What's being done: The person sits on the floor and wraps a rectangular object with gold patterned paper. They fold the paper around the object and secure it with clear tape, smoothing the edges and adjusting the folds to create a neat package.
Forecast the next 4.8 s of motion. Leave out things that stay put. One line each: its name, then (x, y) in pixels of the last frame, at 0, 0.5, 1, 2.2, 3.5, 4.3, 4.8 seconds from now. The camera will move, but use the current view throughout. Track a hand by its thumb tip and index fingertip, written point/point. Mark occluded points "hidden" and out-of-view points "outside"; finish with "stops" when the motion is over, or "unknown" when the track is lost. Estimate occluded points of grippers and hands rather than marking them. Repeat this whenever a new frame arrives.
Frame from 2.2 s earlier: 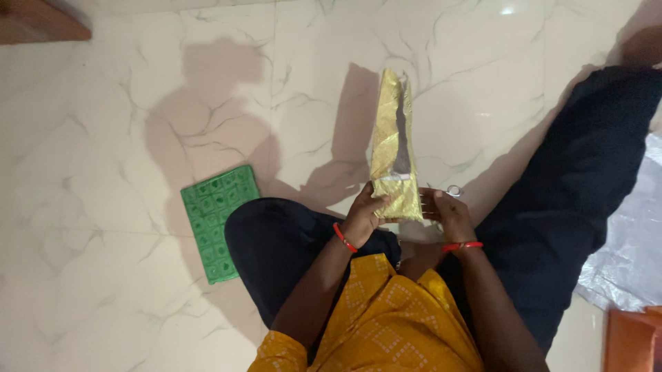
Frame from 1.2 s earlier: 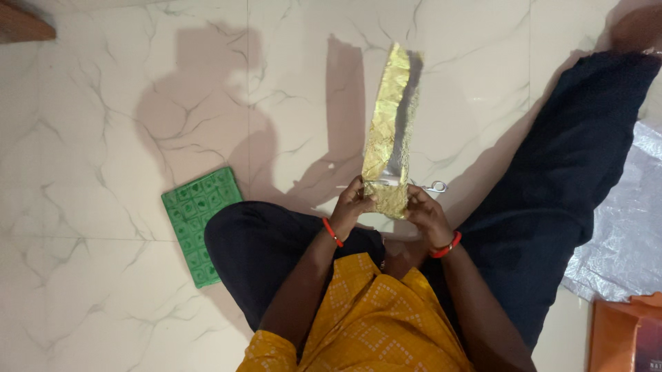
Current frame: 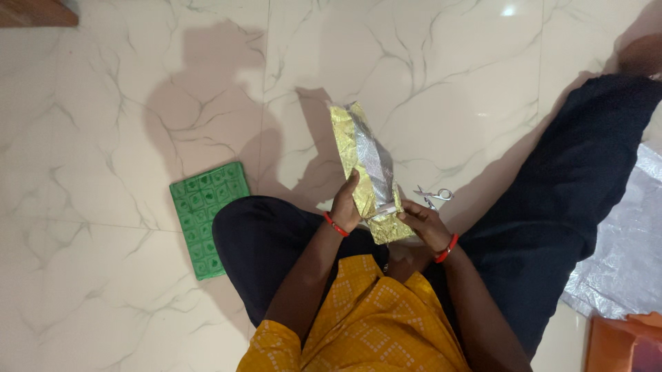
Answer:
gold paper-wrapped package: (369, 174) (407, 175) (417, 179) (426, 190) (408, 227) (411, 217) (411, 215)
left hand: (354, 172)/(373, 169) (394, 216)/(392, 188) (400, 228)/(401, 189) (403, 239)/(405, 207) (383, 203)/(385, 201) (406, 227)/(397, 232) (407, 234)/(401, 239)
right hand: (400, 215)/(393, 202) (420, 203)/(417, 204) (419, 201)/(424, 207) (436, 195)/(436, 202) (408, 231)/(412, 217) (440, 212)/(437, 210) (427, 222)/(428, 214)

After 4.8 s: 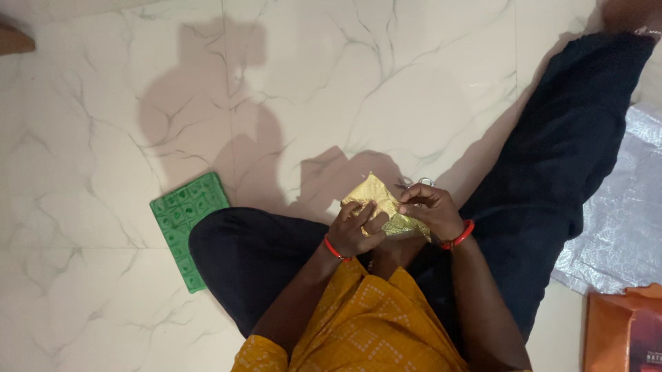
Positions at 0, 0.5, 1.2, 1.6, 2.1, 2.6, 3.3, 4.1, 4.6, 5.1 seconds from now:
gold paper-wrapped package: (385, 205) (383, 203) (392, 225) (399, 224) (412, 219) (415, 220) (383, 219) (377, 224) (371, 205) (346, 141)
small silver scissors: (417, 184) (417, 184) (417, 184) (417, 184) (417, 184) (417, 184) (417, 184) (417, 184) (396, 179) (413, 182)
left hand: (381, 225)/(375, 231) (380, 221)/(377, 226) (372, 209)/(367, 193) (369, 211)/(374, 187) (361, 208)/(372, 181) (360, 199)/(366, 193) (361, 198)/(353, 193) (363, 195)/(340, 193) (350, 192)/(351, 183) (318, 165)/(320, 151)
right hand: (402, 209)/(402, 201) (406, 197)/(402, 200) (382, 207)/(378, 195) (390, 205)/(384, 201) (401, 202)/(393, 197) (404, 201)/(397, 196) (382, 197)/(382, 182) (376, 204)/(378, 175) (389, 185)/(392, 164) (446, 180)/(451, 171)

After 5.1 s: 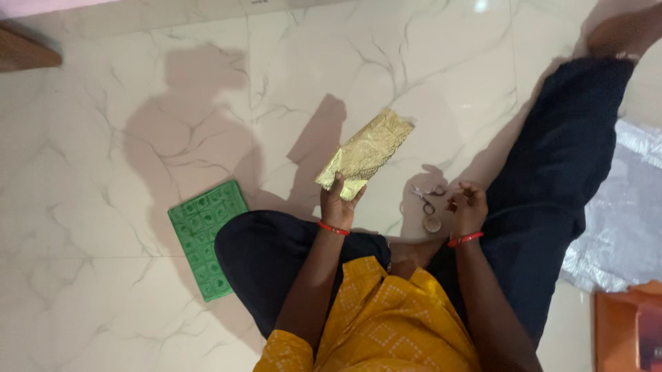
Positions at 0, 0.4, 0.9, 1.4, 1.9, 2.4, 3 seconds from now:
gold paper-wrapped package: (364, 155) (416, 185) (410, 175) (405, 179) (414, 203) (414, 206) (409, 191)
left hand: (338, 176)/(339, 165) (381, 199)/(375, 181) (387, 206)/(381, 186) (389, 214)/(384, 195) (391, 234)/(393, 211) (392, 236)/(394, 215) (392, 227)/(392, 202)
right hand: (457, 192)/(462, 184) (402, 204)/(404, 197) (409, 194)/(417, 204) (411, 197)/(414, 198) (442, 178)/(449, 166) (457, 168)/(461, 164) (407, 203)/(450, 154)

